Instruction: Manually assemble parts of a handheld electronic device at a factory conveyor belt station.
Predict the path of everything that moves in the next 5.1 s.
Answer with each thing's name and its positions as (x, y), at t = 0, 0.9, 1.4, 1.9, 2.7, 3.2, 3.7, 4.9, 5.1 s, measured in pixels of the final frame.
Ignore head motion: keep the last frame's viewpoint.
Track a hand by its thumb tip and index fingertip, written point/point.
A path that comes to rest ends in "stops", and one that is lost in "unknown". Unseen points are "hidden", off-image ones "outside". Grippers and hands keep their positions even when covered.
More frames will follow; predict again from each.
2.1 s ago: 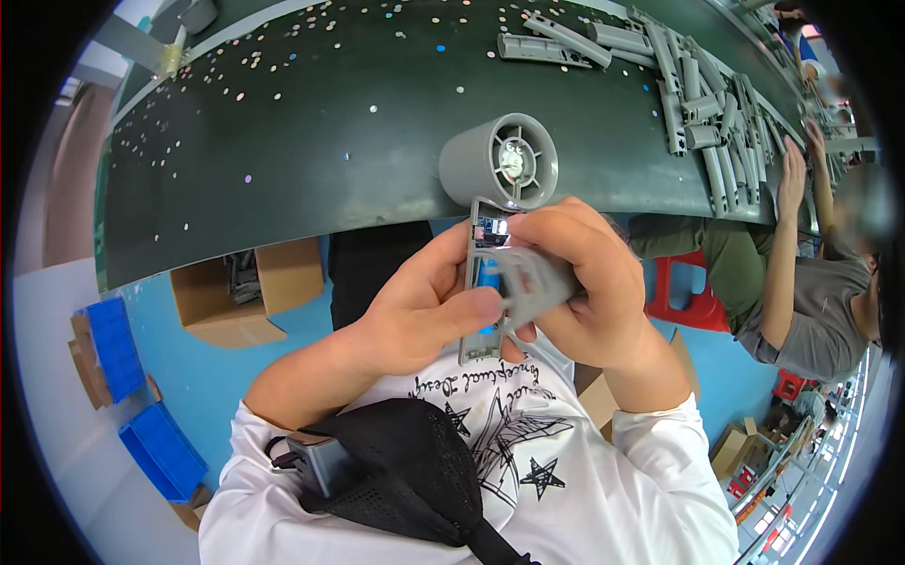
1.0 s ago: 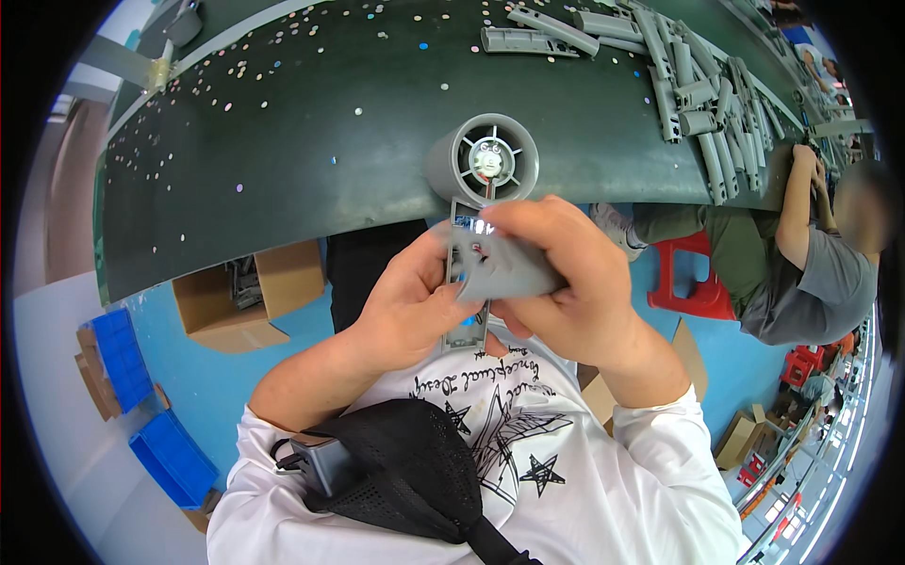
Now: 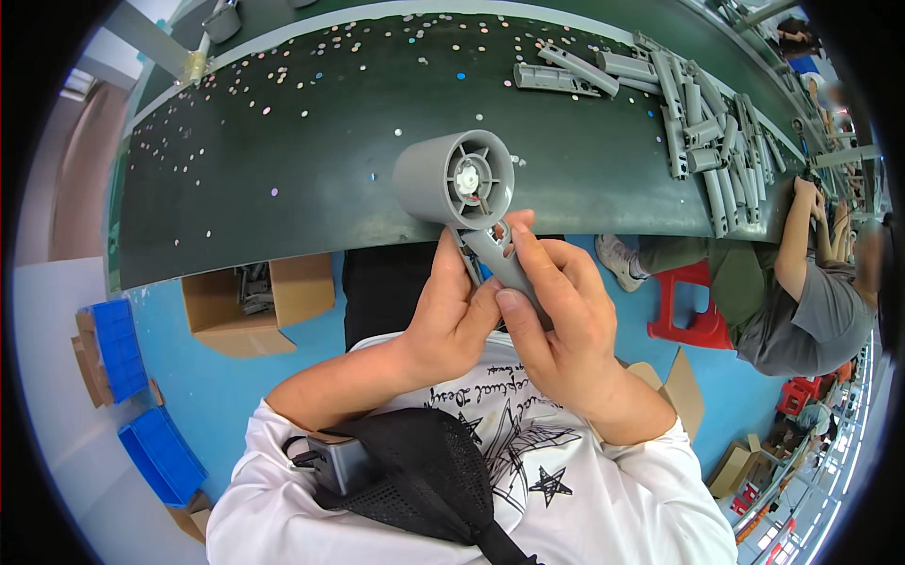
gray handheld fan body: (471, 219) (468, 212) (468, 227) (470, 251) (479, 265) (461, 262) (451, 294) stops
gray plastic handle cover: (509, 271) (498, 231) (520, 264) (522, 283) (534, 290) (516, 291) (507, 325) (511, 319) (505, 330)
left hand: (501, 280)/(501, 211) (490, 244)/(514, 199) (476, 254)/(470, 187) (479, 278)/(408, 162) (491, 299)/(408, 174) (473, 277)/(373, 163) (465, 330)/(331, 200) (475, 345)/(385, 189) (468, 357)/(389, 186)
right hand: (507, 296)/(518, 233) (514, 277)/(507, 222) (532, 317)/(539, 251) (535, 333)/(554, 281) (552, 331)/(568, 274) (565, 332)/(541, 275) (542, 366)/(542, 303) (508, 356)/(511, 289) (514, 367)/(511, 307)

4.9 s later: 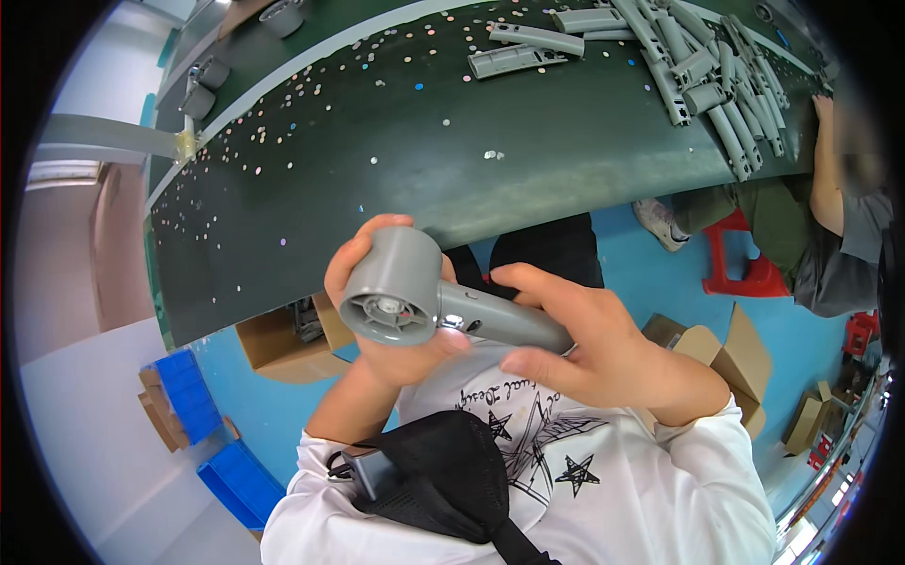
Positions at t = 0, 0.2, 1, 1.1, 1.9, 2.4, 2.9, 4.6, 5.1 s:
gray handheld fan body: (441, 302) (437, 308) (419, 300) (446, 294) outside hidden hidden hidden hidden
gray plastic handle cover: (502, 325) (492, 338) (479, 327) (499, 321) hidden hidden hidden hidden hidden
gray handheld fan body: (284, 17) (284, 17) (284, 17) (284, 17) (284, 17) (284, 17) outside (478, 175) (409, 184)
gray plastic handle cover: (537, 38) (537, 38) (537, 38) (537, 38) (537, 38) (537, 38) hidden (521, 136) (522, 235)
gray handheld fan body: hidden hidden hidden hidden hidden hidden (211, 85) (307, 166) (307, 166)
gray handheld fan body: hidden hidden hidden hidden (202, 62) (230, 49) (244, 58) (366, 122) (366, 122)
left hand: (474, 355)/(350, 231) (466, 367)/(354, 227) (448, 361)/(330, 234) (465, 348)/(362, 232) (251, 80)/(235, 59) (265, 79)/(245, 53) (250, 87)/(227, 62) (455, 194)/(498, 147) (402, 195)/(455, 160)
right hand: (508, 361)/(501, 293) (513, 372)/(492, 316) (514, 376)/(493, 309) (510, 348)/(497, 295) outside outside (300, 41)/(284, 32) (529, 173)/(520, 134) (532, 277)/(530, 216)

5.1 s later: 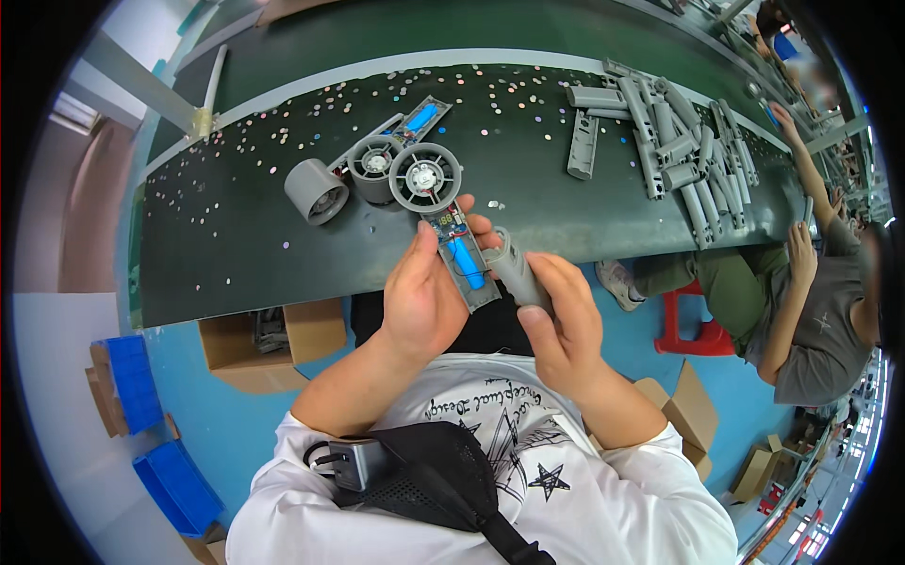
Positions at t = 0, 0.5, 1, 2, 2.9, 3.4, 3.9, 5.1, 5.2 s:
gray handheld fan body: (443, 216) (442, 218) (447, 219) (453, 219) (448, 245) (454, 266) (479, 249) (489, 238) (474, 222)
gray plastic handle cover: (518, 275) (499, 267) (479, 251) (484, 249) (494, 279) (503, 297) (516, 287) (516, 299) (508, 280)
left hand: (417, 224)/(468, 202) (417, 229)/(460, 201) (427, 234)/(462, 195) (452, 244)/(476, 201) (453, 265)/(401, 180) (474, 286)/(383, 200) (464, 238)/(429, 172) (495, 239)/(532, 213) (499, 227)/(528, 213)
right hand: (519, 312)/(526, 260) (511, 294)/(517, 253) (494, 284)/(497, 244) (499, 279)/(501, 240) (519, 314)/(518, 270) (522, 328)/(530, 289) (553, 280)/(502, 291) (522, 316)/(502, 300) (522, 315)/(515, 281)

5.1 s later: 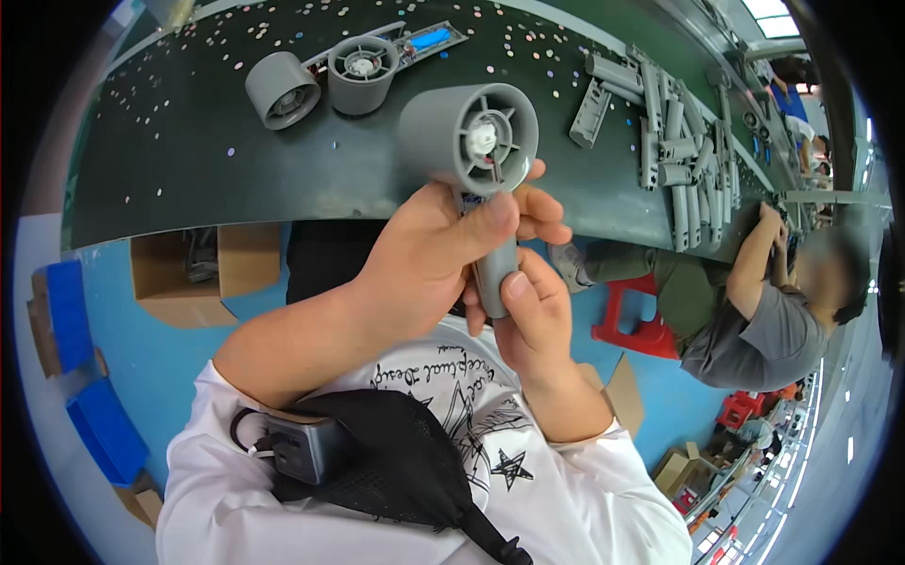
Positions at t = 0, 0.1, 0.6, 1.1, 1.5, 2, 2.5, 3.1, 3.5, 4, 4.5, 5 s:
gray handheld fan body: (478, 184) (462, 163) (475, 162) (458, 154) (445, 160) (437, 169) (413, 147) (440, 173) (456, 184) (470, 179) (472, 156) (429, 210)
gray plastic handle cover: (495, 261) (488, 237) (494, 235) (550, 288) (502, 289) (561, 268) (489, 359) (515, 252) (497, 239) (505, 236) (492, 203) (488, 266)
left hand: (493, 183)/(529, 168) (493, 173)/(521, 167) (475, 198)/(509, 153) (427, 177)/(495, 154) (434, 192)/(478, 151) (436, 224)/(477, 148) (464, 239)/(450, 124) (477, 273)/(474, 151) (484, 272)/(488, 167) (511, 272)/(515, 174) (505, 209)/(532, 160) (455, 256)/(329, 78)
right hand: (496, 282)/(472, 261) (494, 281)/(490, 241) (481, 285)/(500, 236) (499, 328)/(524, 258) (482, 276)/(508, 249) (478, 290)/(504, 262) (464, 326)/(485, 263) (485, 290)/(535, 213) (486, 265)/(516, 196) (491, 255)/(520, 195) (497, 250)/(525, 185) (501, 307)/(524, 246)

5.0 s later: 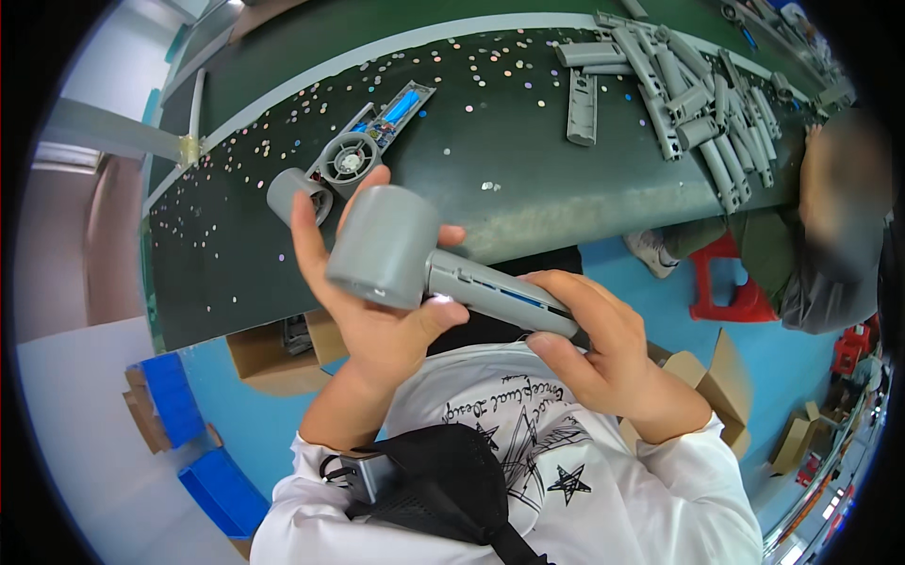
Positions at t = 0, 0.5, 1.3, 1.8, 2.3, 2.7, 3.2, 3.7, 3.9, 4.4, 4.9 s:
gray handheld fan body: (431, 271) (424, 279) (415, 215) (355, 187) outside hidden hidden hidden hidden hidden hidden
gray plastic handle cover: (498, 305) (486, 294) (469, 237) (405, 204) hidden hidden hidden hidden hidden hidden hidden
gray handheld fan body: (307, 184) (307, 184) (307, 184) (307, 184) (307, 184) (307, 184) (316, 182) (311, 170) (311, 149) stops
gray handheld fan body: (371, 143) (371, 143) (371, 143) (371, 143) (371, 143) (371, 143) (371, 143) (409, 123) (507, 119) (432, 176) (431, 195)
gray plastic handle cover: (581, 107) (581, 107) (581, 107) (581, 107) (581, 107) (581, 107) (581, 107) (581, 107) (581, 107) (581, 107) (537, 157)
left hand: (458, 308)/(314, 189) (462, 312)/(321, 239) (441, 249)/(333, 171) (369, 220)/(277, 148) (366, 235)/(323, 180) (357, 237)/(320, 184) (329, 221)/(299, 174) (300, 192)/(294, 178) (287, 173)/(289, 166) (431, 185)/(460, 162) (402, 214)/(463, 184)
right hand: (531, 335)/(537, 273) (517, 332)/(534, 274) (481, 287)/(463, 218) (436, 219)/(403, 148) outside outside (524, 9)/outside (461, 159)/(458, 120) (525, 182)/(540, 146) (567, 139)/(606, 109) (558, 187)/(564, 149)

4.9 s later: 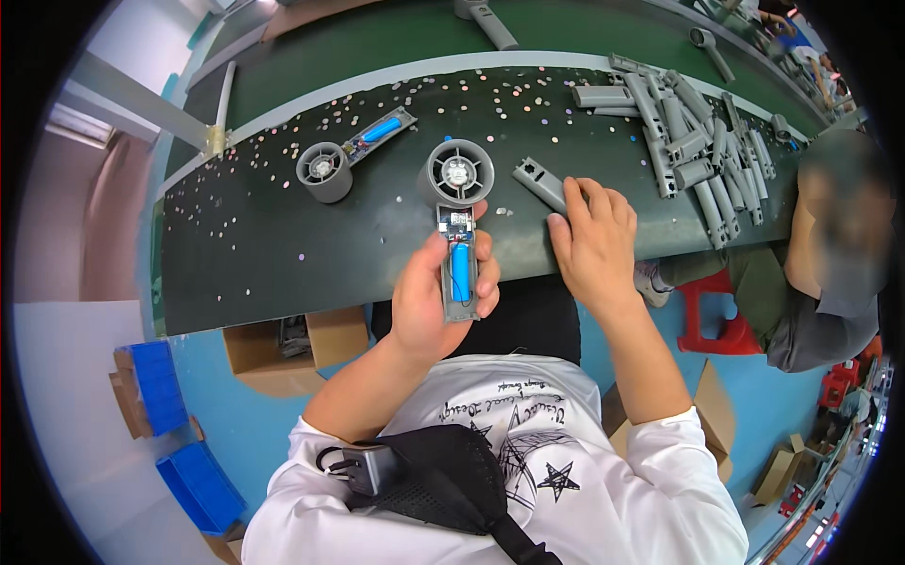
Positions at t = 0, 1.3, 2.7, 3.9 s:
gray handheld fan body: (457, 215) (451, 226) (461, 272) outside
gray plastic handle cover: (546, 188) (491, 261) (510, 305) hidden
gray handheld fan with closed handle: (484, 17) (484, 17) (484, 17) (323, 4)
left hand: (425, 229)/(481, 207) (453, 259)/(472, 204) (489, 317)/(374, 209) (349, 17)/(325, 18)
right hand: (563, 216)/(571, 182) (515, 301)/(518, 252) (530, 340)/(543, 291) outside

